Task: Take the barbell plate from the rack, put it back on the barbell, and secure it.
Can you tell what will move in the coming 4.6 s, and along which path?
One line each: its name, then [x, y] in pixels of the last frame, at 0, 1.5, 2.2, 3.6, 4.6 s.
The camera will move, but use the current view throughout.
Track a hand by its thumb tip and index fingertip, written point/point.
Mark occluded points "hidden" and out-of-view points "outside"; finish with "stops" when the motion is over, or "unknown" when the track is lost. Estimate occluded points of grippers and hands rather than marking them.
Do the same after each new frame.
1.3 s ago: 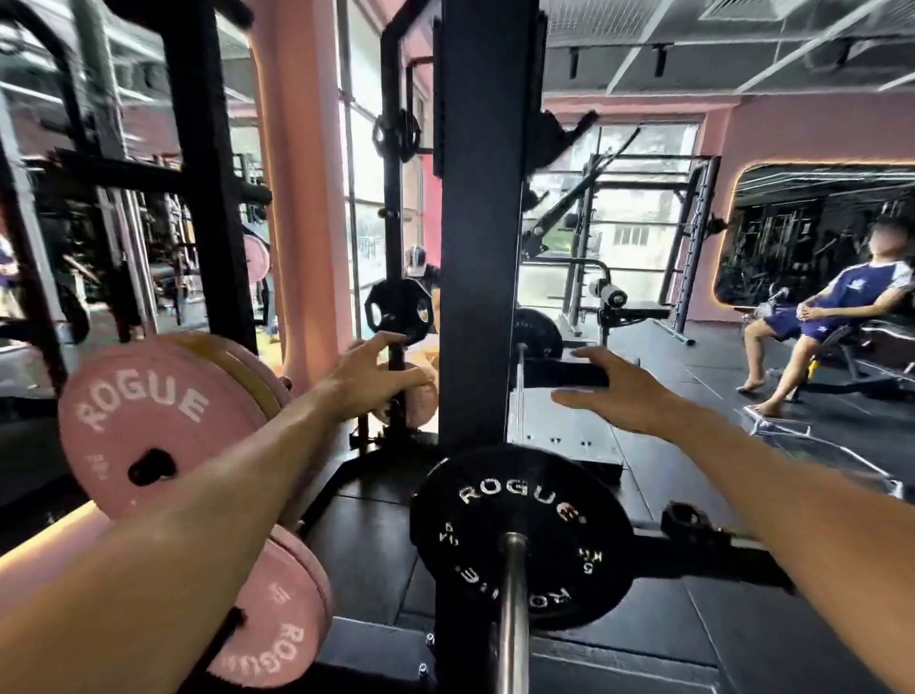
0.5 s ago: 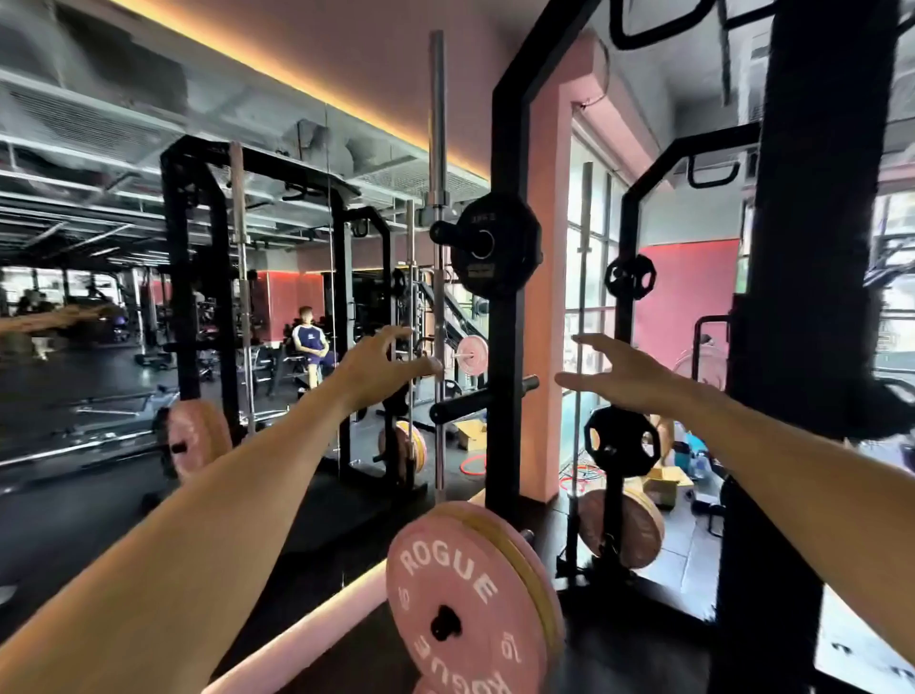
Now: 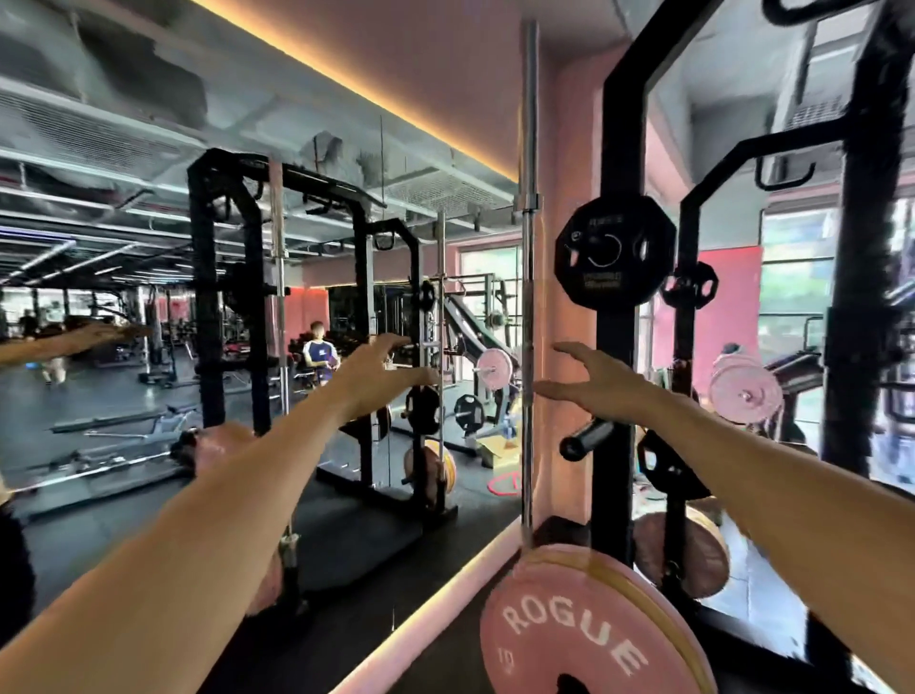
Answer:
small black 2.5 kg weight plate: [609, 252] [612, 253] [601, 250] [843, 248] outside
left hand: [439, 367]/[412, 336] [577, 246]/[564, 236] [561, 244]/[551, 229] [721, 236]/[710, 189] outside
right hand: [534, 382]/[550, 341] [641, 246]/[664, 224] [633, 236]/[646, 211] outside outside

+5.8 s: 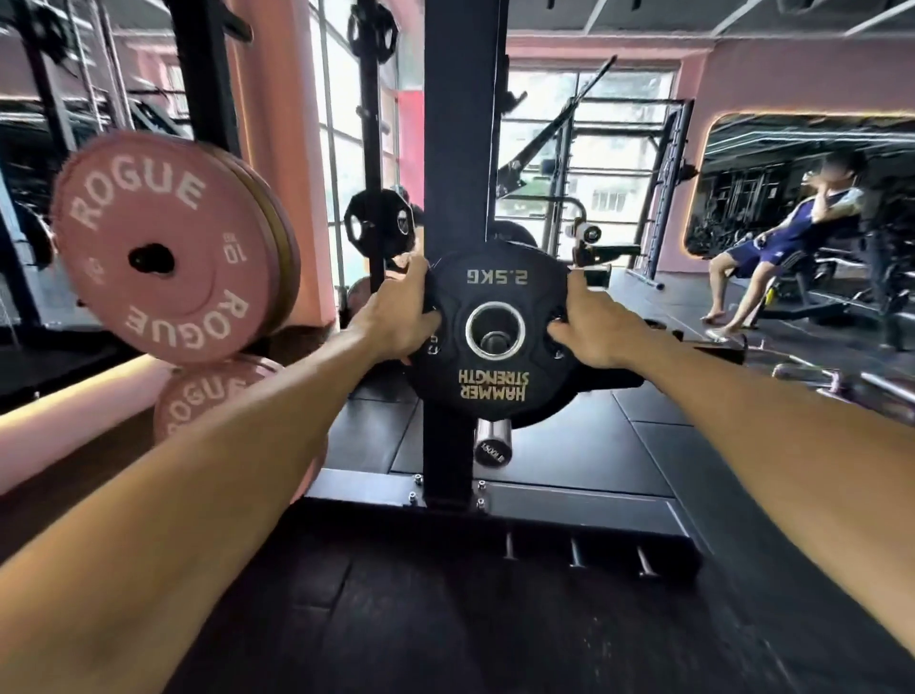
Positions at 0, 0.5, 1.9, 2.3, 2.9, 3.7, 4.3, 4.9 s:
small black 2.5 kg weight plate: [495, 332] [497, 436] [497, 370] [497, 351] [496, 347] hidden hidden [496, 346]
left hand: [432, 320]/[426, 294] [441, 418]/[440, 396] [459, 363]/[449, 354] [466, 340]/[456, 330] [462, 342]/[457, 314] [627, 286]/[622, 274] [643, 339]/[643, 334] [629, 330]/[629, 325]
right hand: [545, 328]/[566, 297] [549, 428]/[567, 413] [537, 362]/[553, 349] [540, 350]/[544, 334] [533, 340]/[545, 332] [665, 298]/[679, 293] [682, 340]/[680, 340] [668, 325]/[665, 329]

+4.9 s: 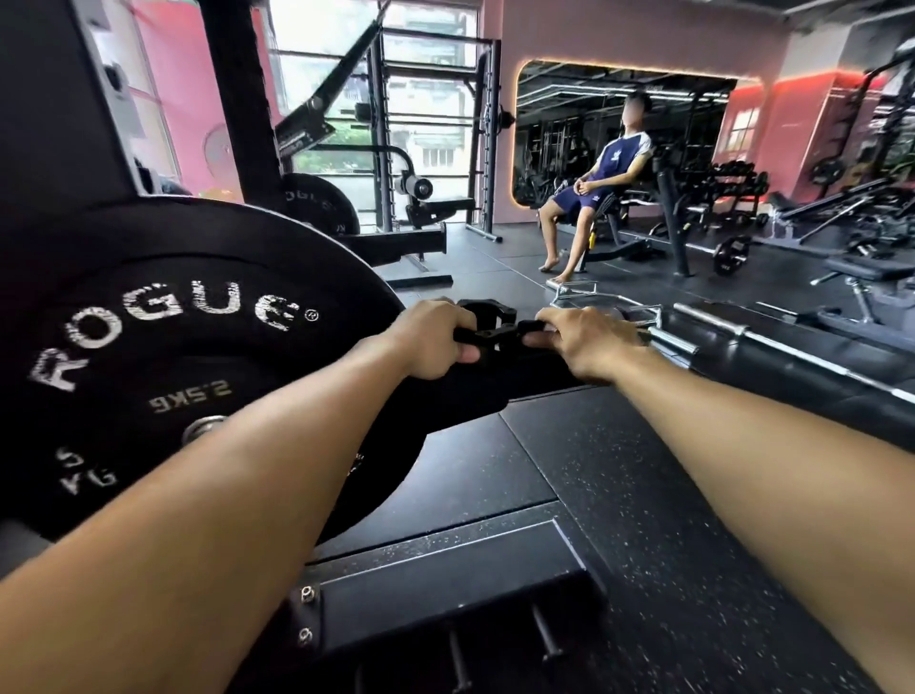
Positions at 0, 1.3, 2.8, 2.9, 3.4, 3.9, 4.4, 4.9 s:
black barbell collar clamp: [489, 329] hidden [178, 582] [183, 566] [215, 478] [229, 449] [215, 447] [207, 451]

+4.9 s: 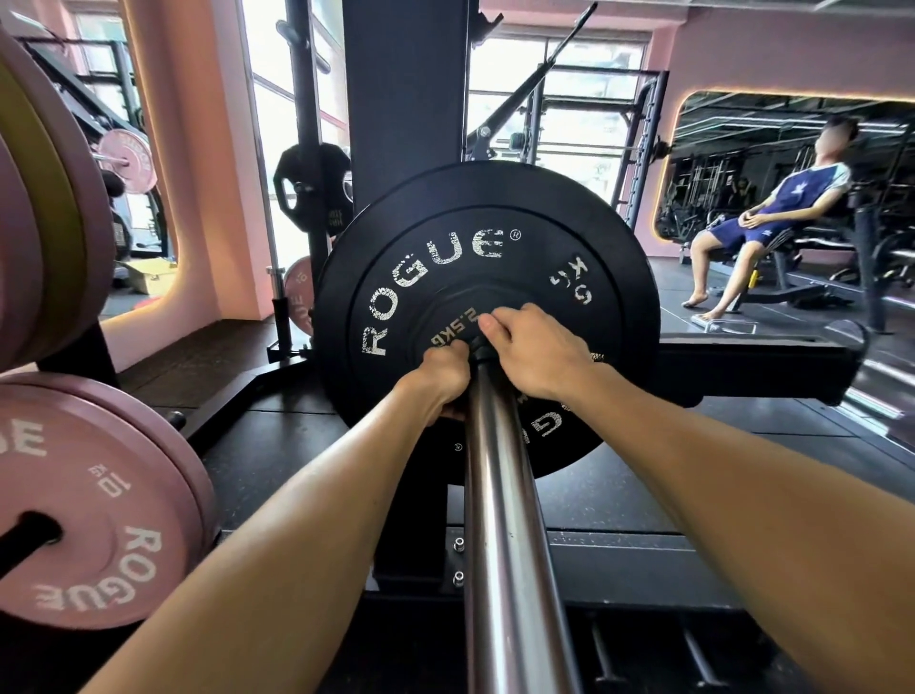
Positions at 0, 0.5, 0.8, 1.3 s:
left hand: [456, 345]/[471, 367] [479, 301]/[452, 346] [477, 319]/[466, 353] [474, 325]/[467, 359]
right hand: [482, 311]/[494, 343] [515, 368]/[519, 384] [510, 382]/[517, 384] [514, 374]/[515, 378]

